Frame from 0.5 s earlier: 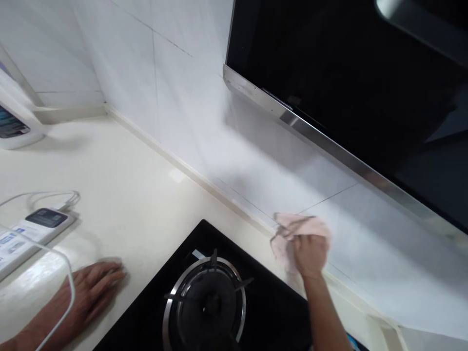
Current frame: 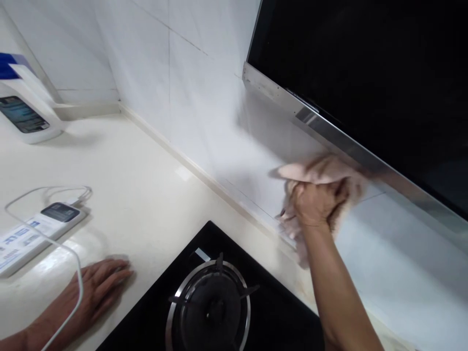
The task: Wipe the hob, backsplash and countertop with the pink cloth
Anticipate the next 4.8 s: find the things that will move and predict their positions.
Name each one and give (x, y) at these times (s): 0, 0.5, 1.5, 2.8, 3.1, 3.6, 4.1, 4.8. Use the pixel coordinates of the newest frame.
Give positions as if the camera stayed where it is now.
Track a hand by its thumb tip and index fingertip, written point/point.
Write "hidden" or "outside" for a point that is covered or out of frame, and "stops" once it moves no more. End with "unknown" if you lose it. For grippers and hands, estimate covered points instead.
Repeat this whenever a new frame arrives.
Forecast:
pink cloth: (320, 185) (271, 247) (267, 244) (206, 181) (224, 209) (300, 273) (340, 217) (353, 213)
left hand: (116, 288)/(129, 275) (117, 288)/(131, 275) (114, 285)/(129, 272) (132, 275)/(146, 269) (133, 273)/(147, 266) (136, 270)/(149, 261) stops
right hand: (289, 187)/(289, 181) (274, 239)/(269, 237) (269, 241)/(270, 231) (184, 180)/(185, 166) (227, 209)/(229, 199) (316, 273)/(317, 272) (371, 217)/(381, 208) (354, 192)/(372, 188)

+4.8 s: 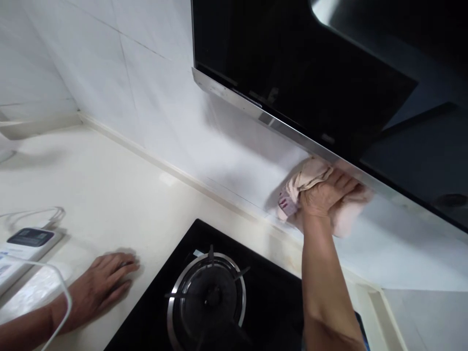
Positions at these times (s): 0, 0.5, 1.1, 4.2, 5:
pink cloth: (318, 190) (274, 215) (256, 223) (310, 264) (183, 191)
left hand: (126, 278)/(140, 269) (125, 278)/(138, 269) (126, 279)/(137, 270) (182, 220)/(179, 205) (177, 218)/(172, 197)
right hand: (316, 172)/(331, 166) (280, 214)/(284, 200) (269, 226)/(268, 213) (297, 261)/(306, 249) (170, 197)/(168, 185)

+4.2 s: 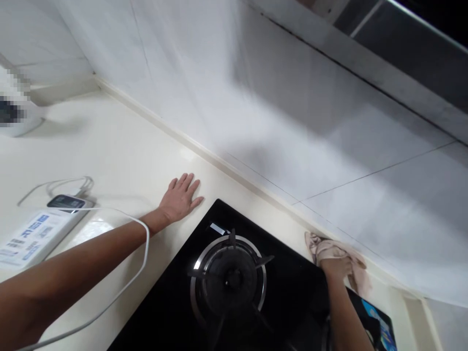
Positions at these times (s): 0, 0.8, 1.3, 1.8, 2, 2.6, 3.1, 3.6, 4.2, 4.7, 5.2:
pink cloth: (338, 255) (202, 167) (293, 230) (323, 256) (268, 212) (329, 256) (296, 267) (290, 225) (286, 187) (326, 137) (283, 187)
small gray scraper: hidden hidden (190, 191) hidden hidden hidden hidden (195, 189) (303, 209) (298, 245) (298, 244)
left hand: (201, 198)/(198, 182) (196, 195)/(191, 173) (198, 194)/(195, 181) (199, 193)/(197, 180) (198, 192)/(196, 179) (198, 190)/(196, 179) (198, 191)/(197, 181) (200, 191)/(200, 182) (285, 164)/(285, 166) (374, 169)/(370, 165) (307, 210)/(318, 194)
right hand: (322, 251)/(333, 240) (189, 173)/(186, 160) (296, 236)/(293, 223) (313, 244)/(313, 234) (262, 215)/(260, 204) (333, 258)/(331, 247) (274, 275)/(270, 256) (317, 214)/(304, 210) (310, 218)/(305, 209) (293, 244)/(295, 237) (294, 244)/(297, 239)

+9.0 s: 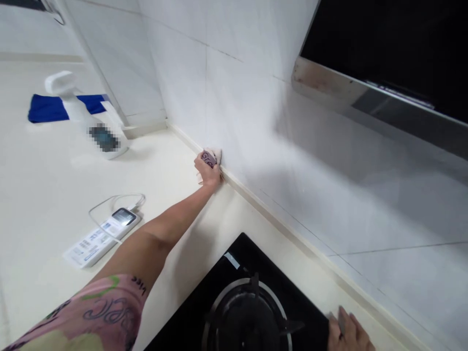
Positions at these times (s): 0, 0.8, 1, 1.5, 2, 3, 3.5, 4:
pink cloth: (210, 162) (293, 240) (297, 244) (295, 249) (349, 280) (306, 287) (322, 287) (345, 281)
left hand: (217, 169)/(207, 154) (310, 273)/(317, 268) (311, 269)/(319, 260) (276, 230)/(272, 211) (303, 233)/(298, 228) (268, 254)/(271, 234) unknown

